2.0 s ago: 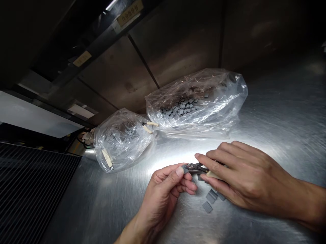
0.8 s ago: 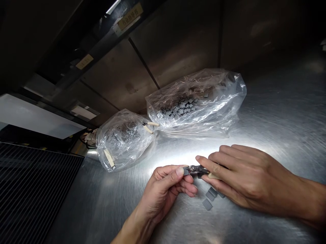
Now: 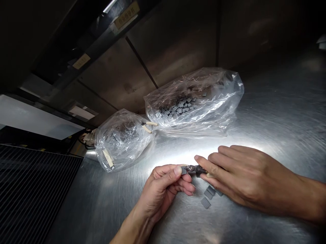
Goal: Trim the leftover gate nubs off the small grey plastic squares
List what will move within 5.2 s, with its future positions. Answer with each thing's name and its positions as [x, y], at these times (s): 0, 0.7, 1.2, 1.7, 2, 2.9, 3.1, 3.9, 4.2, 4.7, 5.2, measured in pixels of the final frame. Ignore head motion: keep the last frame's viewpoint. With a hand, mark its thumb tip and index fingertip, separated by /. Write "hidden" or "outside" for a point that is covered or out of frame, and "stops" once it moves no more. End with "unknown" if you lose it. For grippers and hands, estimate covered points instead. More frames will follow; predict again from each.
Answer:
left hand: [185, 169]/[190, 179] [182, 168]/[187, 168] [182, 169]/[184, 175] [181, 169]/[184, 171] [181, 167]/[184, 168] [182, 168]/[185, 168] [183, 167]/[185, 168] [184, 170]/[184, 163] [184, 170]/[183, 161] [186, 169]/[185, 162] [188, 169]/[187, 163]

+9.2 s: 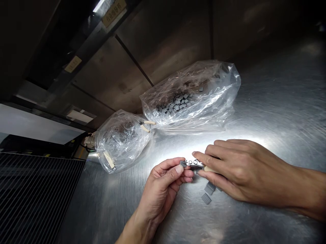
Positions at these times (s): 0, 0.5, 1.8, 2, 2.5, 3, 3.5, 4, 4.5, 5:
flush cutters with cream handles: [201, 166] [201, 166] [203, 162] [203, 162] [208, 149] [220, 168] [219, 165] [220, 159] [211, 173] [210, 175]
small grey plastic square: [183, 164] [183, 165] [184, 164] [183, 164] [183, 168] [179, 168] [181, 168] [183, 173] [198, 187] [188, 173]
left hand: [188, 168]/[185, 160] [187, 168]/[185, 160] [186, 167]/[184, 161] [185, 165]/[184, 157] [184, 162]/[185, 163] [180, 162]/[185, 160] [181, 167]/[186, 165] [182, 167]/[187, 171] [199, 182]/[203, 186] [186, 170]/[190, 166]
right hand: [203, 169]/[196, 160] [203, 170]/[195, 161] [204, 167]/[195, 156] [203, 166]/[195, 154] [205, 155]/[199, 146] [227, 173]/[215, 176] [218, 170]/[211, 171] [210, 169]/[204, 163] [196, 184]/[194, 185] [216, 173]/[201, 164]

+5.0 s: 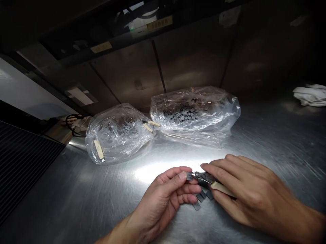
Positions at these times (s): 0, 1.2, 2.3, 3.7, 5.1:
flush cutters with cream handles: [210, 182] [207, 182] [208, 179] [212, 175] [208, 183]
right hand: [215, 181]/[203, 171] [214, 183]/[201, 171] [215, 178]/[205, 169] [217, 173]/[206, 166] [214, 179]/[202, 173]

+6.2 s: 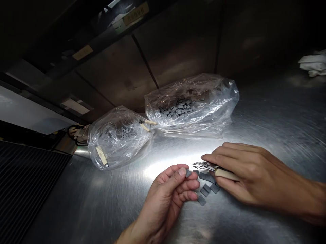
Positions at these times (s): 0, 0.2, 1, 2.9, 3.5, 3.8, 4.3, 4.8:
flush cutters with cream handles: [213, 169] [213, 170] [213, 169] [213, 176] [213, 176] [217, 171] [227, 175] [226, 163]
small grey plastic square: [188, 174] [188, 174] [190, 174] [201, 188] [201, 189] [199, 184] [187, 171] [181, 177]
small grey plastic square: hidden hidden [170, 182] [177, 190] [178, 191] [180, 189] hidden hidden
left hand: [188, 170]/[188, 167] [187, 169]/[188, 169] [196, 175]/[188, 162] [208, 188]/[200, 188] [211, 190]/[203, 190] [205, 183]/[199, 184] [192, 171]/[189, 169] [183, 172]/[187, 173]
right hand: [218, 167]/[204, 160] [217, 169]/[204, 160] [217, 167]/[205, 159] [206, 187]/[200, 189] [203, 184]/[200, 188] [209, 181]/[203, 180] [239, 177]/[223, 183] [225, 165]/[217, 169]

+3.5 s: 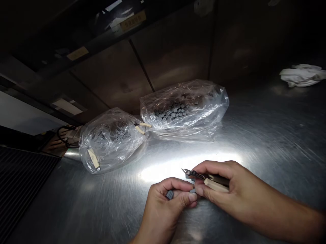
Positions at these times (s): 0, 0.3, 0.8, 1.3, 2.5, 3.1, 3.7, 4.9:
flush cutters with cream handles: [204, 179] [207, 174] [217, 177] [216, 166] [211, 173] [209, 175] [208, 173] [201, 178]
small grey plastic square: [193, 192] [190, 186] [179, 175] [174, 180] [186, 182] [183, 178] [182, 176] [181, 175]
left hand: [201, 193]/[194, 193] [196, 186]/[190, 186] [184, 174]/[182, 172] [176, 176]/[179, 176] [190, 185]/[187, 175] [184, 178]/[182, 169] [181, 174]/[180, 177] [181, 174]/[184, 174]
right hand: [194, 186]/[191, 190] [199, 184]/[194, 183] [227, 180]/[213, 185] [215, 168]/[207, 172] [213, 172]/[198, 168] [212, 172]/[198, 169] [212, 169]/[198, 165] [208, 171]/[195, 164]

